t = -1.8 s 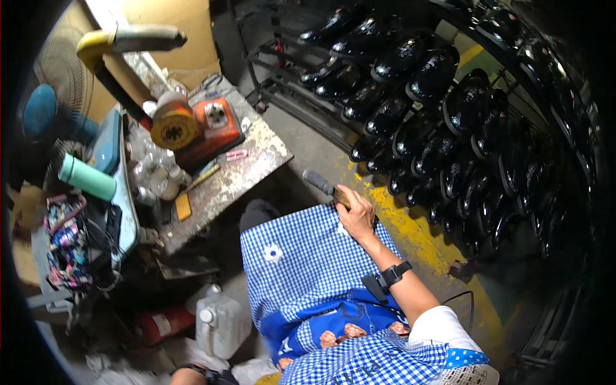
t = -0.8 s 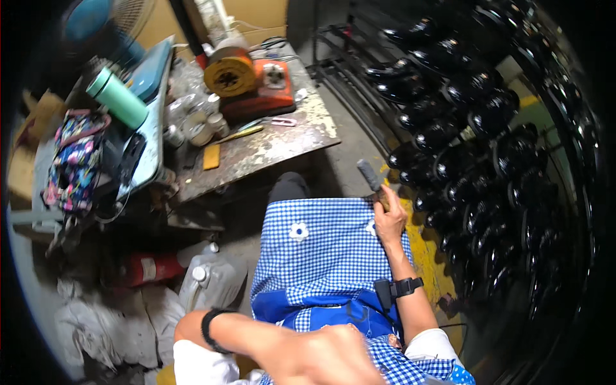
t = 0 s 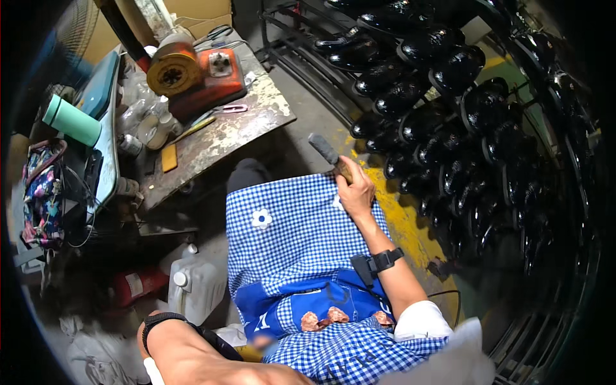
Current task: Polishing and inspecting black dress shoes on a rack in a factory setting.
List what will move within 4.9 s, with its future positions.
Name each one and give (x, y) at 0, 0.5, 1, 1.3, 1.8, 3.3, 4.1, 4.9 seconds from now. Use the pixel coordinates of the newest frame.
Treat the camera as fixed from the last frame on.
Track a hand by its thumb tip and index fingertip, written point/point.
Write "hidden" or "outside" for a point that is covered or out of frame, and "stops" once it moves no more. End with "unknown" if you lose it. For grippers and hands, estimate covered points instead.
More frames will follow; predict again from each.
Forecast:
wooden-handled tool with gray wrapped tip: (330, 157) (321, 156) (327, 156) (339, 152) stops
small white cloth: (452, 360) (447, 349) (441, 338) (505, 345) (369, 351) hidden hidden hidden
right hand: (339, 177)/(342, 159) (334, 176)/(340, 158) (339, 175)/(343, 158) (347, 174)/(349, 157) (351, 172)/(351, 155) stops

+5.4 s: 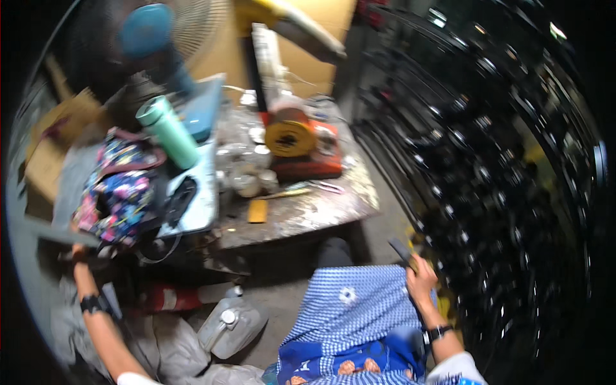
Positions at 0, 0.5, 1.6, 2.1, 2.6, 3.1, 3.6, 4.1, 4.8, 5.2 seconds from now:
wooden-handled tool with gray wrapped tip: (403, 254) (402, 253) hidden (411, 211) (433, 206) (473, 236) (386, 335) (389, 303) (465, 261) (432, 245)
glossy black dress shoe: (431, 222) (431, 222) (421, 231) (400, 233) (413, 212) (405, 246) (330, 288) (322, 285) (432, 246) (421, 227)
left hand: (91, 201)/(95, 198) (91, 202)/(94, 199) (336, 277)/(337, 272) (349, 265)/(353, 261) (350, 269)/(353, 265) (346, 286)/(341, 269) (317, 296)/(327, 286) (300, 297)/(320, 286) (340, 280)/(343, 268) (335, 283)/(342, 277)
right hand: (411, 268)/(414, 256) (410, 269)/(415, 256) (435, 235)/(438, 236) (406, 225)/(411, 225) (422, 221)/(425, 216) (424, 261)/(430, 252) (373, 313)/(374, 292) (377, 323)/(385, 283) (444, 272)/(447, 267) (420, 248)/(425, 251)

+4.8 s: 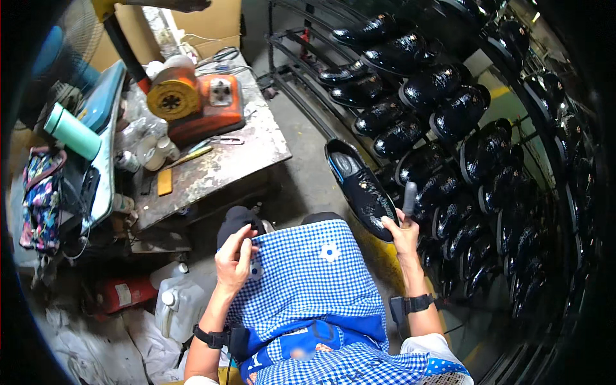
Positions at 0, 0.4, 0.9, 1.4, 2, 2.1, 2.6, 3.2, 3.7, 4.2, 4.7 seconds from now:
wooden-handled tool with gray wrapped tip: (408, 203) (372, 188) (381, 196) (382, 196) (391, 222) (391, 224) (399, 222) (429, 236) (376, 131) (294, 53) (279, 36)
glossy black dress shoe: (361, 189) (355, 169) (356, 154) stops
glossy black dress shoe: (377, 179) (377, 179) (377, 179) (377, 179) (385, 208) (383, 209) (377, 211) (386, 218) (306, 118) (240, 52) (234, 39)
left hand: (247, 242)/(249, 227) (244, 246)/(250, 238) (239, 250)/(243, 243) (232, 246)/(237, 239) (431, 376)/(439, 351) (428, 379)/(428, 365) outside (306, 259)/(317, 258) (265, 234)/(264, 230) (257, 232)/(256, 228) (260, 231)/(259, 227)
right hand: (383, 219)/(387, 211) (358, 192)/(366, 195) (367, 188)/(372, 199) (375, 182)/(371, 190) (373, 221)/(370, 232) (373, 225)/(372, 236) (376, 226)/(379, 233) (411, 254)/(399, 249) (347, 154)/(338, 153) (267, 65)/(268, 75) (255, 44)/(253, 56)

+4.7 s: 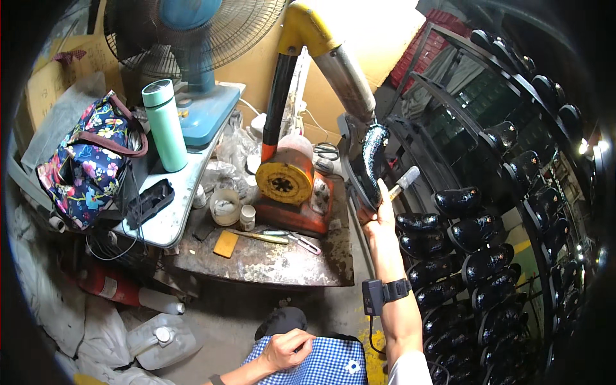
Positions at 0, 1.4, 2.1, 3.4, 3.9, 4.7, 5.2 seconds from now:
wooden-handled tool with gray wrapped tip: (402, 184) (399, 154) (388, 339) (397, 359) (401, 356) (422, 371) outside
glossy black dress shoe: (366, 162) (369, 152) (387, 274) (402, 313) stops
glossy black dress shoe: hidden hidden hidden (393, 344) (396, 344) (391, 344) (340, 368)
left hand: (310, 340)/(311, 338) (307, 339)/(309, 337) (305, 339)/(308, 339) (294, 341)/(298, 338) (296, 340)/(300, 338) (301, 337)/(305, 336) (314, 349)/(312, 319)
right hand: (380, 178)/(373, 188) (380, 175)/(392, 183) (390, 317)/(413, 307) (393, 348)/(385, 363) (398, 345)/(392, 353) (398, 384)/(387, 374) outside/(394, 379)

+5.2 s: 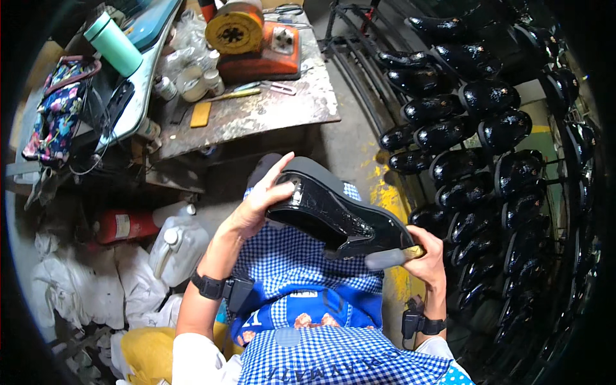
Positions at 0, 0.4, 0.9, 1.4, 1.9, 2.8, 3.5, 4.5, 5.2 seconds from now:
wooden-handled tool with gray wrapped tip: (394, 257) (396, 255) (431, 245) (419, 236) (422, 240) (415, 263) (422, 237) (438, 217) (422, 189)
glossy black dress shoe: (337, 214) (329, 230) (391, 206) (412, 210) (419, 193) stops
glossy black dress shoe: hidden hidden hidden hidden (412, 222) (409, 242) (400, 212) (407, 178) (378, 128)
left hand: (291, 182)/(292, 156) (292, 193)/(303, 173) (303, 187)/(301, 157) (278, 188)/(288, 173) (264, 183)/(276, 172) (445, 313)/(454, 307) outside outside (261, 193)/(271, 191)
right hand: (397, 256)/(406, 231) (394, 259)/(400, 229) (399, 254)/(400, 238) (404, 227)/(404, 231) (412, 228)/(409, 245) (403, 253)/(398, 261) (401, 244)/(402, 251) (409, 227)/(423, 216) (420, 184)/(442, 168)

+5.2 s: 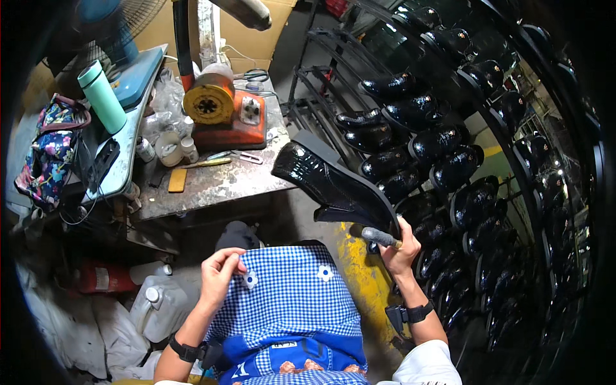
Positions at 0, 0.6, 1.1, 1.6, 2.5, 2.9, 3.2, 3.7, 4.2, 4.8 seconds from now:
wooden-handled tool with gray wrapped tip: (381, 238) (350, 300) (341, 305) (334, 306) (397, 317) (393, 282) (397, 300) (398, 320) (398, 343) (404, 299)
glossy black dress shoe: (337, 190) (304, 250) (308, 253) (324, 252) (400, 288) (401, 264) stops
glossy black dress shoe: (410, 277) (410, 277) (410, 277) (410, 277) (410, 277) (410, 277) (410, 277) (410, 272) (410, 300) (380, 271)
left hand: (237, 256)/(246, 254) (319, 273)/(317, 261) (309, 256)/(311, 260) (317, 263)/(317, 261) (324, 267)/(328, 266) (318, 267)/(322, 268) (318, 266)/(320, 267) (318, 269)/(322, 269) (321, 266)/(325, 266) (289, 252)/(294, 253)
right hand: (380, 234)/(397, 217) (354, 296)/(364, 278) (347, 301)/(361, 283) (343, 302)/(359, 282) (381, 314)/(380, 321) (391, 272)/(391, 278) (393, 291)/(390, 304) (398, 287)/(392, 296) (393, 331)/(385, 340) (383, 319)/(378, 310)

